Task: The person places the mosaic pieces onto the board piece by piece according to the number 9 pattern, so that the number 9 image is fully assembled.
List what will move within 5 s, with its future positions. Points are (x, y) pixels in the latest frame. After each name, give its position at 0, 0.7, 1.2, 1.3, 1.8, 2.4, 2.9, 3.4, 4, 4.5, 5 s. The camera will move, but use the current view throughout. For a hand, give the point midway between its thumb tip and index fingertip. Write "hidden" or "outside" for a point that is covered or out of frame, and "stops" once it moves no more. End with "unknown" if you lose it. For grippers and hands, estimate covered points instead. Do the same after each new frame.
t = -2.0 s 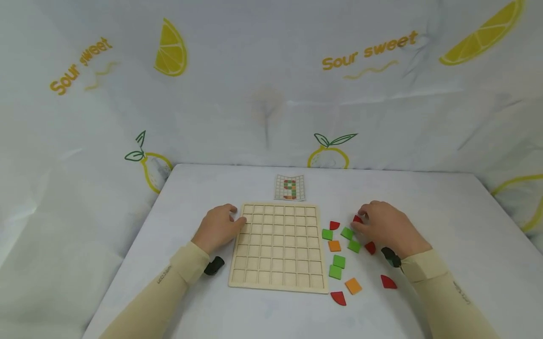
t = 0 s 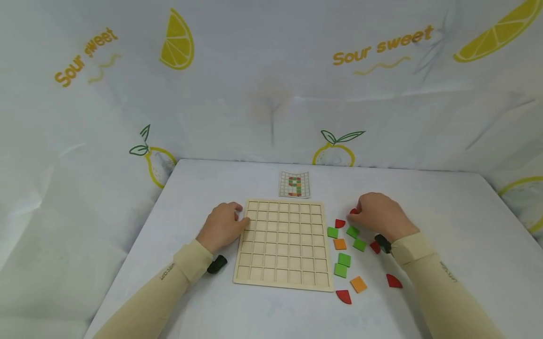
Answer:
red quarter-circle tile: (355, 211) (354, 213) (353, 212) (349, 211) (305, 205) (275, 212) (274, 215) stops
right hand: (363, 220) (360, 216) (361, 218) (358, 216) (314, 211) (285, 217) (284, 219) (284, 219) (286, 216) (351, 219) (397, 239)

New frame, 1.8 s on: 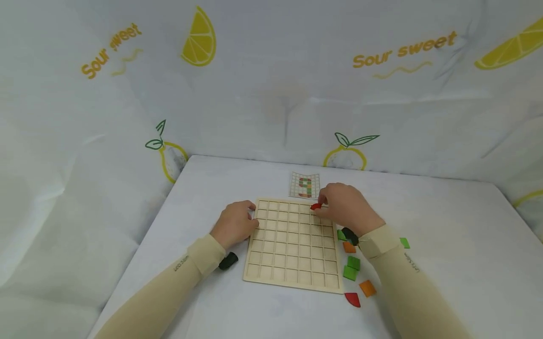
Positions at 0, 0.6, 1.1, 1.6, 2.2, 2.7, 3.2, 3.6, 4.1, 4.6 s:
red quarter-circle tile: (316, 206) (286, 212) (285, 215) stops
green square tile: (405, 243) (405, 243) (405, 243) (405, 243) (405, 243) (406, 242) (407, 241) (407, 241) (407, 241) (397, 233)
right hand: (325, 212) (296, 217) (295, 219) (294, 219) (297, 217) (363, 223) (409, 245) (413, 247) (413, 247) (404, 238)

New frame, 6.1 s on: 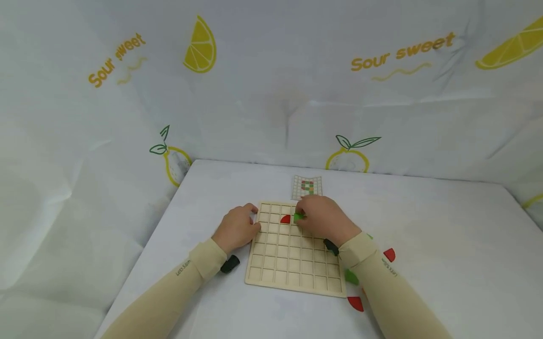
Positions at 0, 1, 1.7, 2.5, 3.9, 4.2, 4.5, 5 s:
red quarter-circle tile: (390, 254) (390, 254) (390, 254) hidden (391, 249) (382, 237) (353, 226) (317, 218)
right hand: (305, 222) (303, 222) (303, 222) (364, 233) (400, 256) (389, 245) (359, 232) (323, 224)

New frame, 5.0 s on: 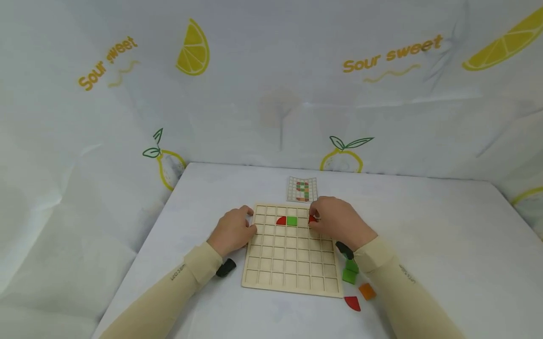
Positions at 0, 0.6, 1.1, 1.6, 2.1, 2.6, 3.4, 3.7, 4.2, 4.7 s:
red quarter-circle tile: (312, 218) (303, 218) stops
right hand: (318, 224) (310, 222) (308, 223) (308, 223) (308, 224) (310, 224) (359, 228) (372, 240) stops

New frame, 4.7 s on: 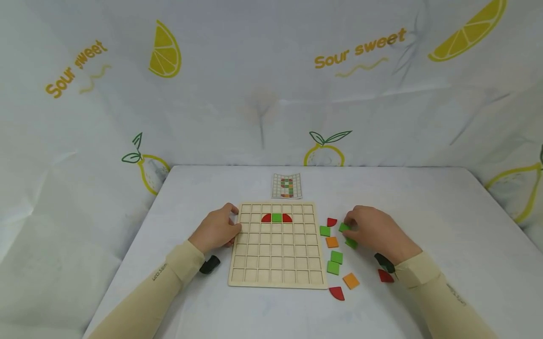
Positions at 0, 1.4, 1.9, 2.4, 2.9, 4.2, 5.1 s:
green square tile: (344, 227) (281, 218) (266, 224) stops
right hand: (352, 233) (289, 224) (272, 227) (270, 226) (270, 226) (282, 226) (357, 243)

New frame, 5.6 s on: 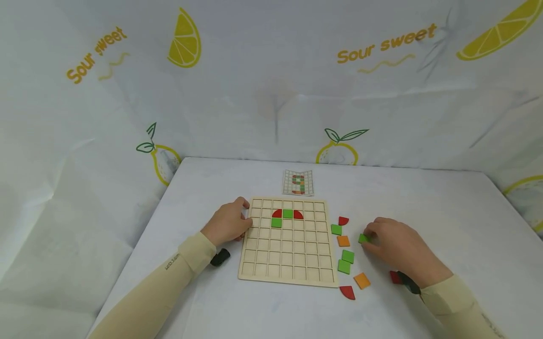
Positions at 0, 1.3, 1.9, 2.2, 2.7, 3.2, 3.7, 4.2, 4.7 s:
green square tile: (364, 238) (301, 219) (298, 221) stops
right hand: (373, 245) (308, 224) (306, 225) (306, 225) (306, 225) (305, 225) (313, 222) (346, 259) (355, 300)

